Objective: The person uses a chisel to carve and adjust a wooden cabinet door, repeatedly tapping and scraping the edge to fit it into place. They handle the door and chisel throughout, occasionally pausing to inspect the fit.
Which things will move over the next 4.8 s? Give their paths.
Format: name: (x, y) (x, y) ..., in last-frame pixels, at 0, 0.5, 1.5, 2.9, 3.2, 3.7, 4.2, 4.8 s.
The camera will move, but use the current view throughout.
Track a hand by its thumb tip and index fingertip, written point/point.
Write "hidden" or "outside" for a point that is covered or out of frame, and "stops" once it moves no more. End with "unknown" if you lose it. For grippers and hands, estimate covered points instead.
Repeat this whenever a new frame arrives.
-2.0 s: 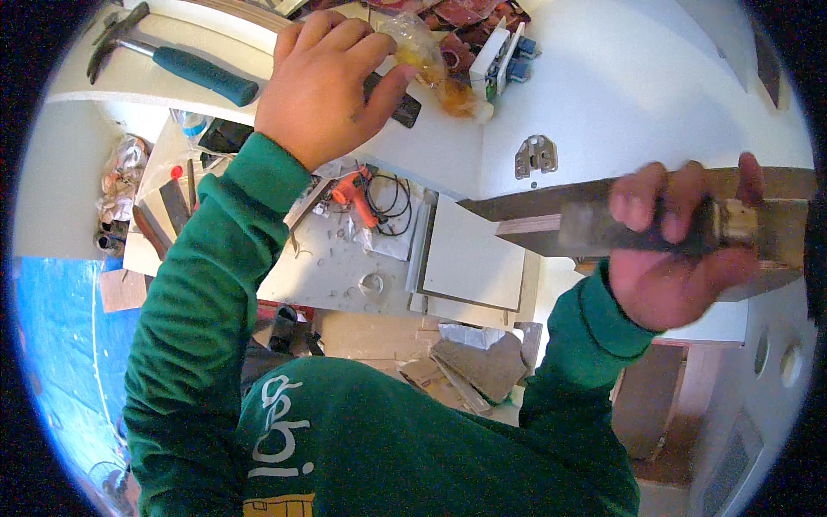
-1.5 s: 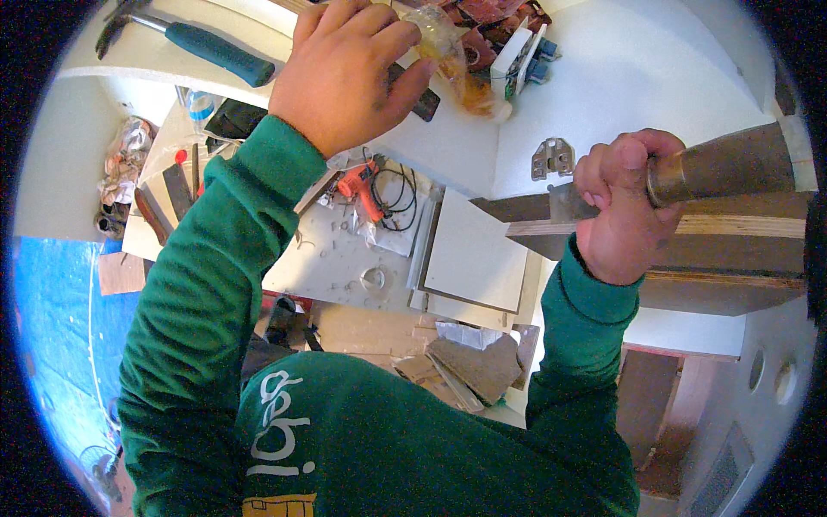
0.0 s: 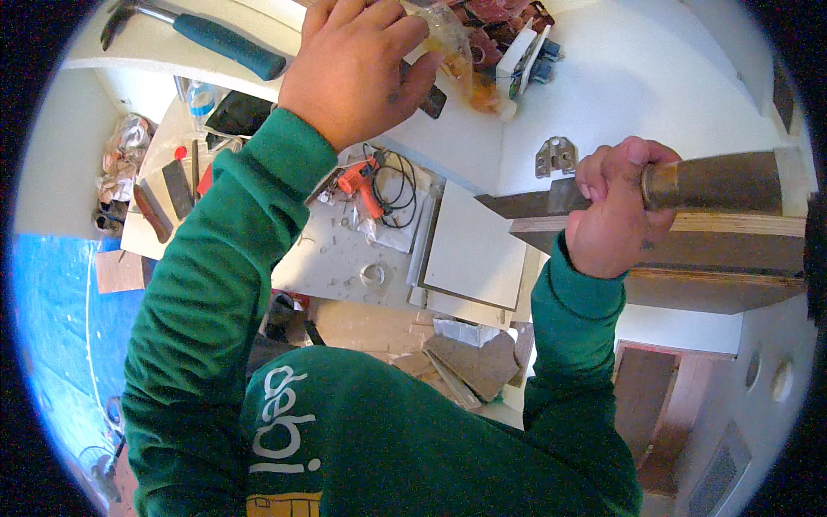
wood chisel with taped handle: (669, 186) (668, 205) (661, 206) (663, 208) (660, 209) (661, 210) (657, 217) (651, 217)
right hand: (624, 136)/(636, 146) (639, 151)/(636, 163) (618, 163)/(639, 163) (623, 154)/(639, 163) (619, 157)/(639, 162) (628, 157)/(634, 164) (630, 160)/(631, 170) (625, 162)/(618, 177)

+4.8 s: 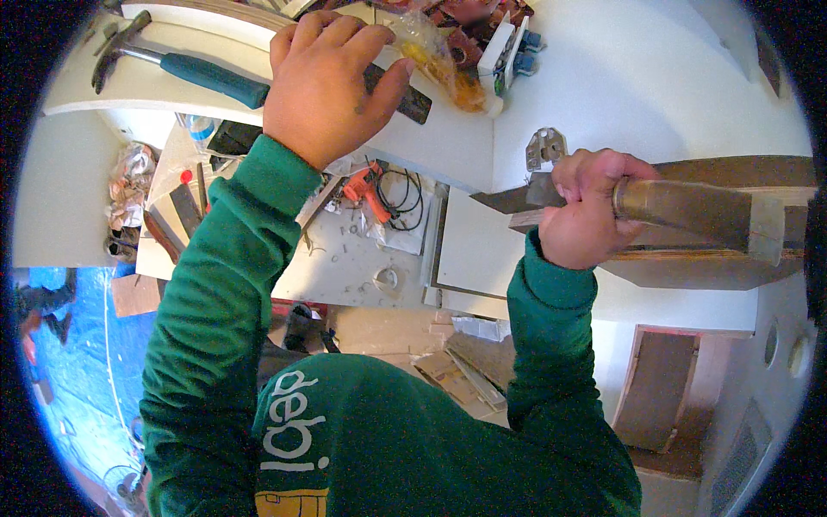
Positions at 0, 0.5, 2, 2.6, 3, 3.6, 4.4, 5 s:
wood chisel with taped handle: (643, 200) (703, 278) (665, 184) (645, 183) (643, 197) (638, 204) (638, 212) (639, 215)
right hand: (611, 147)/(607, 162) (670, 230)/(679, 228) (660, 193)/(608, 158) (596, 131)/(604, 154) (595, 140)/(610, 159) (587, 152)/(602, 169) (594, 155)/(602, 179) (597, 162)/(604, 188)

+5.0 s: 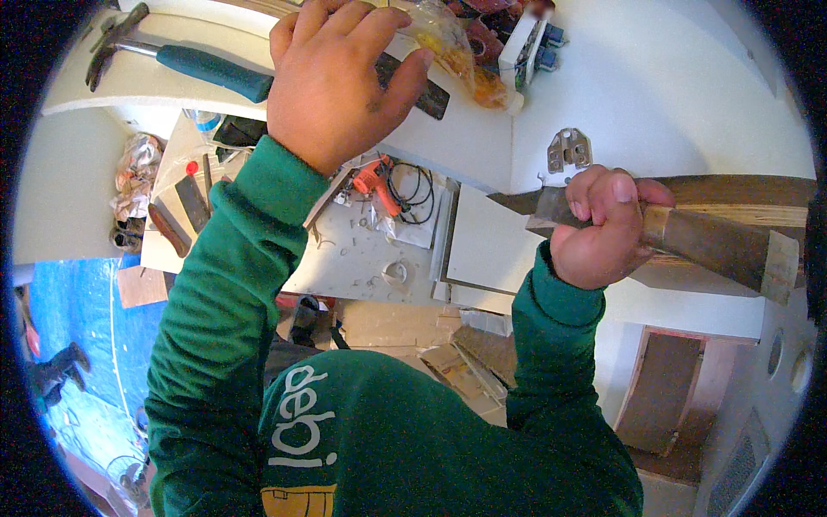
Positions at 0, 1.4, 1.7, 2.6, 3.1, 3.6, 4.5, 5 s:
wood chisel with taped handle: (663, 227) (656, 213) (655, 223) (649, 223) (640, 213) (646, 226) (640, 223) (640, 206)
right hand: (623, 169)/(629, 196) (608, 157)/(617, 180) (602, 170)/(620, 183) (611, 163)/(616, 181) (581, 166)/(605, 176) (602, 180)/(614, 190) (586, 177)/(610, 183) (590, 165)/(608, 173)

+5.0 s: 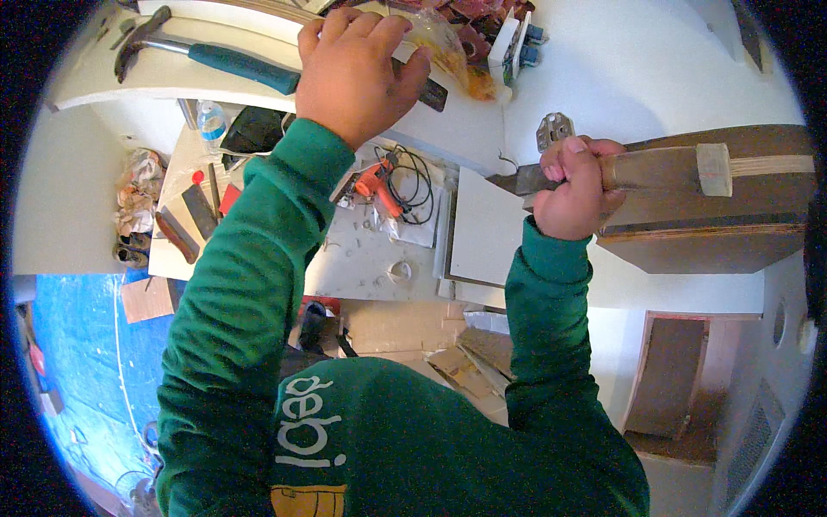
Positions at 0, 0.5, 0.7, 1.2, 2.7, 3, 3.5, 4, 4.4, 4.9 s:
wood chisel with taped handle: (622, 172) (623, 159) (618, 157) (620, 173) (615, 170) (611, 167) (617, 146) (611, 149) (616, 153) (618, 175)
right hand: (573, 141)/(590, 147) (571, 122)/(586, 138) (566, 122)/(583, 135) (568, 136)/(590, 144) (561, 135)/(576, 145) (558, 134)/(577, 141) (565, 114)/(577, 128) (552, 125)/(570, 131) (561, 124)/(577, 132) (571, 141)/(586, 148)

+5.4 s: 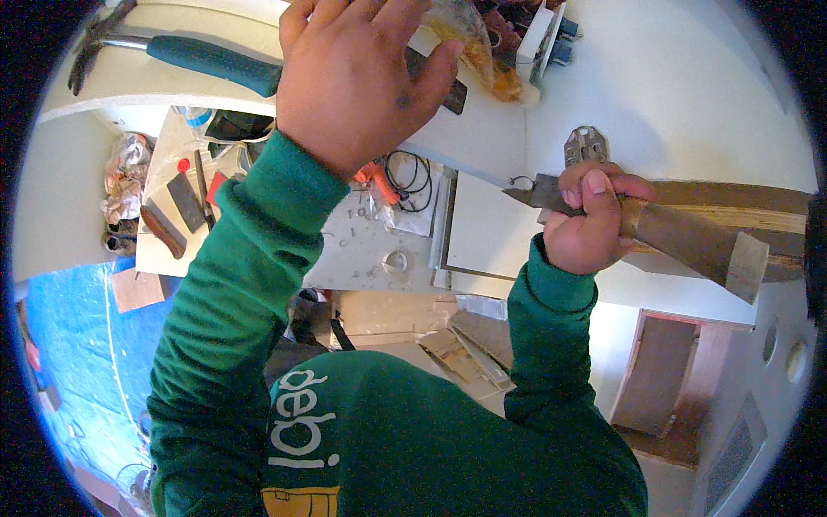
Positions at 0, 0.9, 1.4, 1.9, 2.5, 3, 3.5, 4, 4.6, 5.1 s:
wood chisel with taped handle: (645, 222) (644, 223) (636, 224) (640, 218) (634, 223) (635, 220) (637, 200) (633, 212) (685, 294) (436, 330)
left hand: (443, 49)/(418, 4) (448, 50)/(425, 7) (449, 50)/(426, 7) (453, 48)/(426, 9) (452, 51)/(429, 10) (447, 50)/(422, 10) (449, 50)/(423, 8) (448, 52)/(423, 9) (442, 50)/(425, 14) (507, 188)/(513, 168)
right hand: (596, 173)/(614, 181) (596, 177)/(615, 184) (590, 177)/(613, 184) (597, 176)/(621, 181) (594, 179)/(611, 187) (591, 176)/(608, 183) (594, 160)/(605, 170) (588, 171)/(603, 179) (640, 251)/(654, 254) (424, 343)/(432, 337)

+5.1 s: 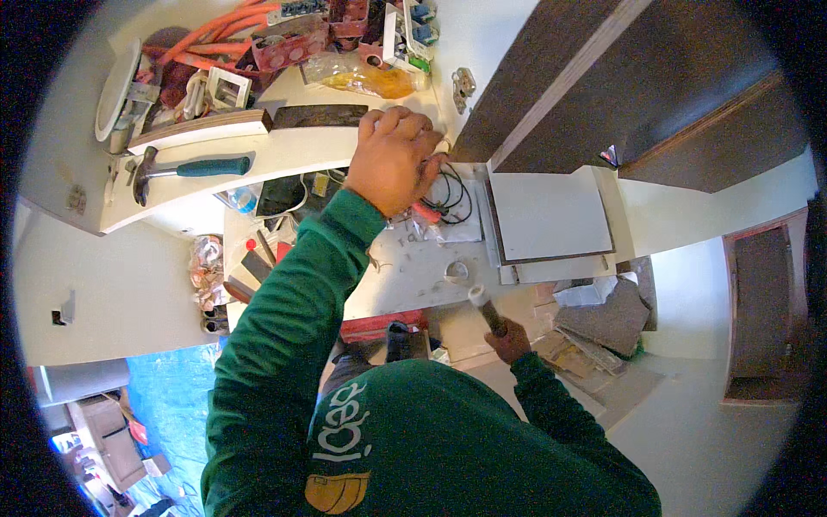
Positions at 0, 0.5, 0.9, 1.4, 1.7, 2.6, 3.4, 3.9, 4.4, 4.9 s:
wood chisel with taped handle: (494, 319) (503, 389) (497, 392) (491, 371) (490, 357) (494, 359) (491, 350) hidden hidden hidden
left hand: (438, 157)/(434, 140) (484, 340)/(484, 330) (431, 165)/(430, 150) (434, 161)/(431, 154) (440, 161)/(432, 147) (423, 152)/(421, 139) (433, 152)/(434, 145) (448, 172)/(442, 156) (376, 365)/(369, 369) (337, 399)/(350, 398)
right hand: (484, 334)/(493, 328) (505, 408)/(511, 404) (497, 417)/(503, 412) (491, 391)/(497, 387) (491, 379)/(498, 374) (490, 380)/(495, 377) (486, 374)/(493, 370) (461, 328)/(468, 321) (420, 311)/(425, 301) (410, 310)/(414, 298)

